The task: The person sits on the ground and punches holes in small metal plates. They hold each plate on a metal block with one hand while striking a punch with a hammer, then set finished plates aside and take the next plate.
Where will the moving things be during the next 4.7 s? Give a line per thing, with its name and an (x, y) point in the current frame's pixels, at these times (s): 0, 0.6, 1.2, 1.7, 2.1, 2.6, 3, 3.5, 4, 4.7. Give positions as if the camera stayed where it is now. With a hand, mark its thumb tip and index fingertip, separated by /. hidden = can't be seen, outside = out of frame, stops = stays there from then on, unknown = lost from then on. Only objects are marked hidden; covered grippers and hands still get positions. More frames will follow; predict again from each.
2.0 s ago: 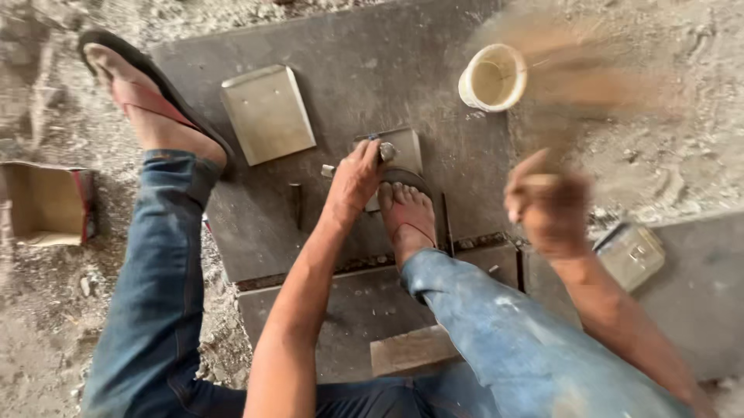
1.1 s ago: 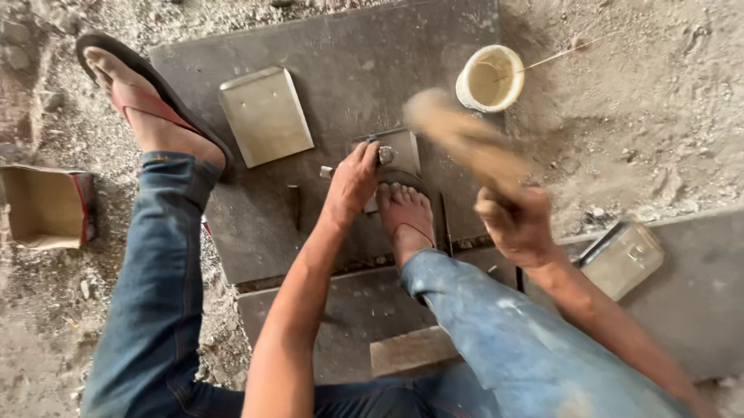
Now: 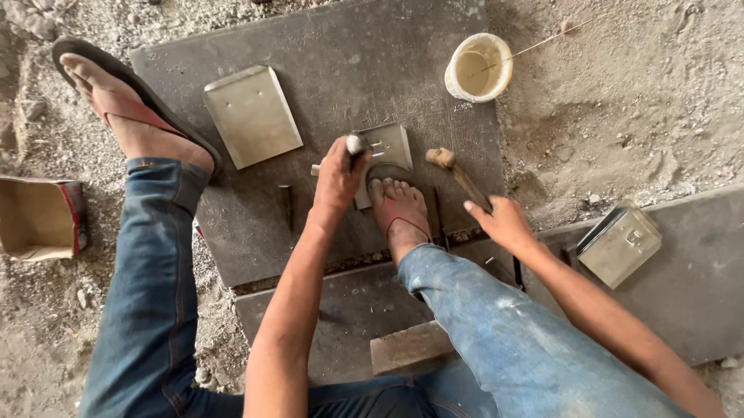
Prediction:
wooden-handled ball-peen hammer: (462, 180) (435, 178) (460, 175) (501, 123) (415, 168) (451, 186) (460, 191) (597, 108) (456, 166) (455, 184)
thick steel chisel with shiny head: (352, 153) (367, 147) (352, 142) (374, 140) (373, 143) (372, 147) (360, 144) (346, 151) (324, 154) (291, 158)
left hand: (368, 149)/(359, 141) (370, 147)/(365, 130) (370, 142)/(364, 133) (382, 147)/(376, 132) (378, 156)/(379, 138) (377, 155)/(376, 135) (373, 144)/(367, 136) (357, 150)/(355, 149) (378, 165)/(376, 141) (300, 153)/(298, 150)
right hand: (462, 202)/(483, 215) (435, 191)/(452, 200) (456, 191)/(479, 206) (497, 158)/(490, 180) (433, 188)/(447, 182) (448, 201)/(473, 212) (458, 208)/(476, 223) (536, 163)/(513, 173) (458, 193)/(467, 214) (455, 208)/(475, 228)

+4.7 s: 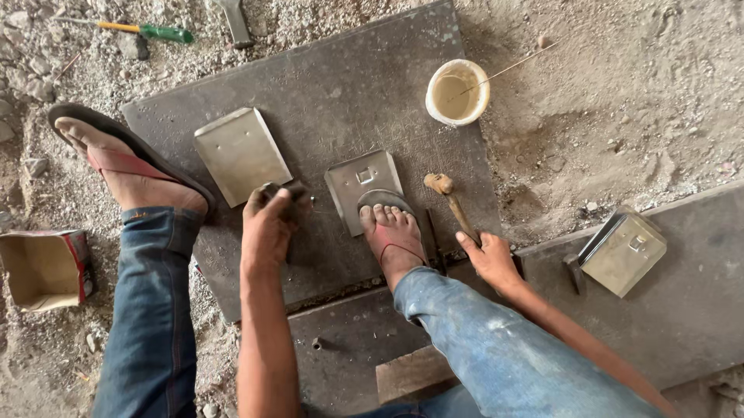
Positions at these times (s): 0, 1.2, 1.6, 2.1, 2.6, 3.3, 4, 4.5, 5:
wooden-handled ball-peen hammer: (455, 207) (457, 212) (536, 153) (439, 186) (445, 160) (450, 219) (455, 202) (457, 207) (521, 172)
thick steel chisel with shiny head: (274, 195) (353, 185) (372, 184) (368, 179) (368, 177) (369, 175) (351, 175) (337, 182) (361, 182)
left hand: (283, 189)/(281, 185) (368, 183)/(356, 169) (373, 189)/(369, 168) (376, 180)/(376, 159) (368, 180)/(373, 155) (370, 176)/(369, 159) (365, 175)/(353, 157) (354, 179)/(343, 165) (358, 188)/(355, 168)
right hand: (456, 234)/(479, 252) (452, 234)/(476, 253) (519, 207)/(503, 223) (458, 209)/(478, 209) (457, 199)/(470, 197) (441, 227)/(446, 227) (454, 221)/(468, 222) (457, 230)/(477, 242) (489, 227)/(477, 238)

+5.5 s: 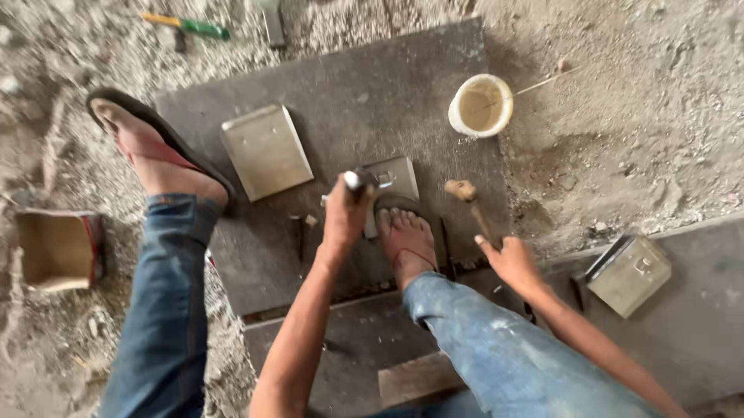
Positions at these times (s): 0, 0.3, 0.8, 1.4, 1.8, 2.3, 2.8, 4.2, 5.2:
wooden-handled ball-peen hammer: (477, 214) (482, 211) (500, 201) stops
thick steel chisel with shiny head: (353, 183) (335, 189) (343, 219) (343, 243) stops
square metal plate with folded edges: (388, 187) (388, 187) (387, 190) (435, 188) (622, 265) (618, 277) (612, 263) stops
square metal plate with folded edges: (267, 152) (267, 152) (267, 152) (267, 152) (271, 154) (272, 159) (307, 168) (393, 193) (395, 194)
left hand: (369, 187)/(362, 178) (355, 184)/(351, 186) (354, 220)/(336, 222) (280, 189)/(273, 190) (246, 147)/(211, 132) (252, 141)/(224, 130) (273, 161)/(262, 150) (357, 172)/(352, 168) (361, 172)/(354, 169)
right hand: (475, 236)/(496, 252) (484, 239)/(502, 248) (411, 180)/(413, 151) (463, 179)/(467, 168) (662, 252)/(674, 239) (638, 263)/(652, 249) (542, 209)/(540, 195) (400, 153)/(401, 148) (404, 156)/(407, 152)

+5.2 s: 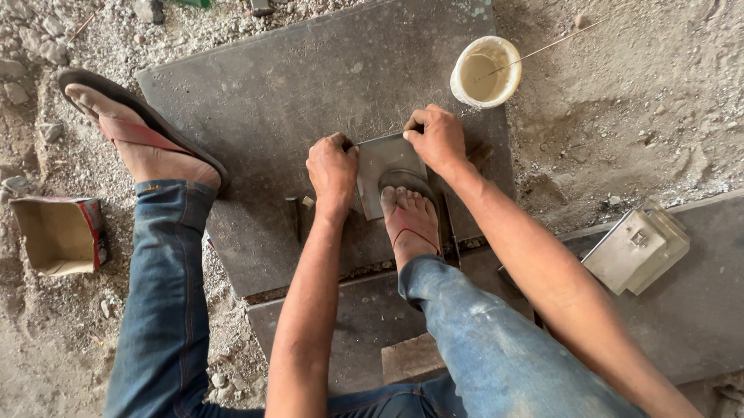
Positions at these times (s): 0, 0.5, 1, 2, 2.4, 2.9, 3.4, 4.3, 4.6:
wooden-handled ball-peen hammer: (486, 168) (493, 176) (497, 179) (594, 210) (470, 181) (473, 184) (647, 235) (475, 182) (473, 180)
thick steel chisel with shiny head: (337, 221) (337, 221) (337, 221) (337, 221) (337, 221) (337, 221) (337, 221) (337, 221) (326, 210)
slim dark pointed punch: (293, 217) (293, 217) (295, 193) (371, 156) (362, 157) (381, 140) (404, 147) (279, 197) (279, 197)
square metal plate with folded edges: (391, 170) (388, 151) stops
left hand: (355, 146)/(348, 143) (301, 225)/(284, 225) (315, 197)/(310, 194) (380, 158)/(376, 148) (375, 156)/(368, 151) (395, 142)/(388, 135) (405, 152)/(404, 142) (337, 216)/(310, 218) (343, 213)/(329, 213)
right hand: (401, 128)/(403, 124) (444, 153)/(449, 136) (505, 214)/(525, 223) (532, 185)/(525, 170) (480, 205)/(502, 220) (480, 214)/(496, 233) (527, 202)/(522, 208) (472, 207)/(487, 225) (467, 205)/(480, 219)

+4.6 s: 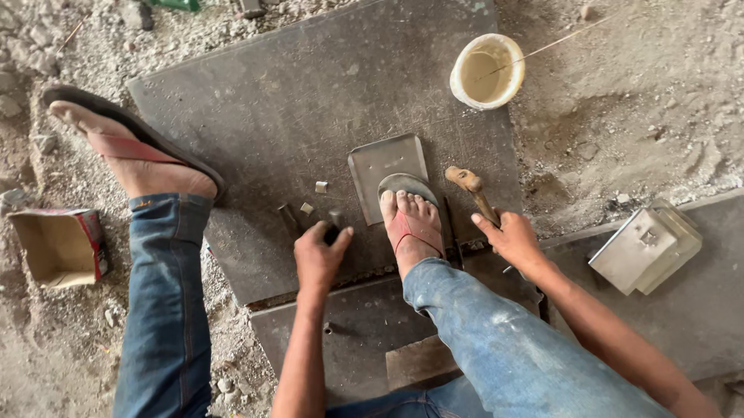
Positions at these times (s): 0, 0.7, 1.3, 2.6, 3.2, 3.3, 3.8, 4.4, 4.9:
wooden-handled ball-peen hammer: (480, 201) (480, 209) (483, 209) (647, 173) (489, 200) (487, 198) (706, 109) (485, 168) (670, 100)
thick steel chisel with shiny head: (332, 229) (367, 142) (368, 143) (375, 148) (370, 139) (371, 139) (378, 137) stops
left hand: (349, 228)/(336, 227) (382, 149)/(375, 141) (385, 150)/(377, 141) (384, 155)/(378, 145) (384, 146)/(378, 136) (385, 146)/(378, 136) (385, 147)/(377, 137) (390, 149)/(384, 140) (387, 149)/(378, 139)
right hand: (474, 216)/(488, 230) (479, 244)/(487, 241) (482, 243)/(493, 243) (625, 193)/(587, 209) (493, 229)/(517, 242) (491, 228)/(509, 242) (645, 163)/(590, 175) (486, 206)/(515, 227) (597, 176)/(567, 195)

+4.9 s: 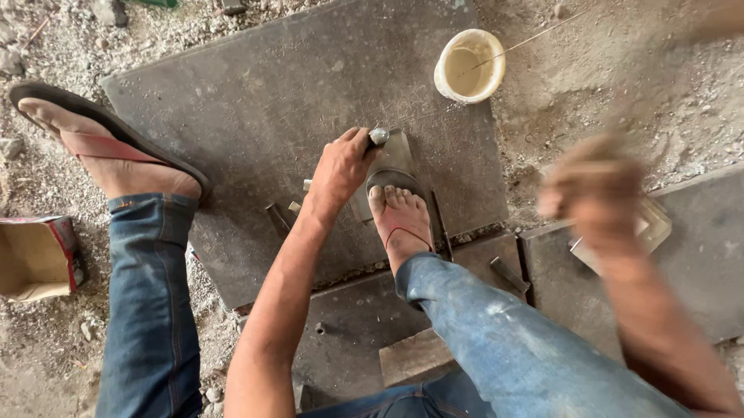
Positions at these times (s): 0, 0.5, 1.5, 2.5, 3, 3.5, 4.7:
wooden-handled ball-peen hammer: (639, 99) (464, 182) (459, 172) (498, 186) (613, 158) (478, 193) (477, 197)
thick steel chisel with shiny head: (374, 139) (370, 147) (364, 154) (351, 151) (369, 156) (358, 149) (352, 149)
left hand: (380, 150)/(371, 141) (379, 160)/(376, 147) (370, 154)/(366, 142) (362, 156)/(356, 146) (375, 163)/(366, 152) (371, 155)/(364, 145) (369, 155)/(361, 143)
right hand: (580, 169)/(553, 188) (468, 213)/(493, 222) (488, 202)/(504, 200) (500, 222)/(510, 219) (548, 180)/(552, 190) (487, 214)/(501, 210) (491, 230)/(502, 227)

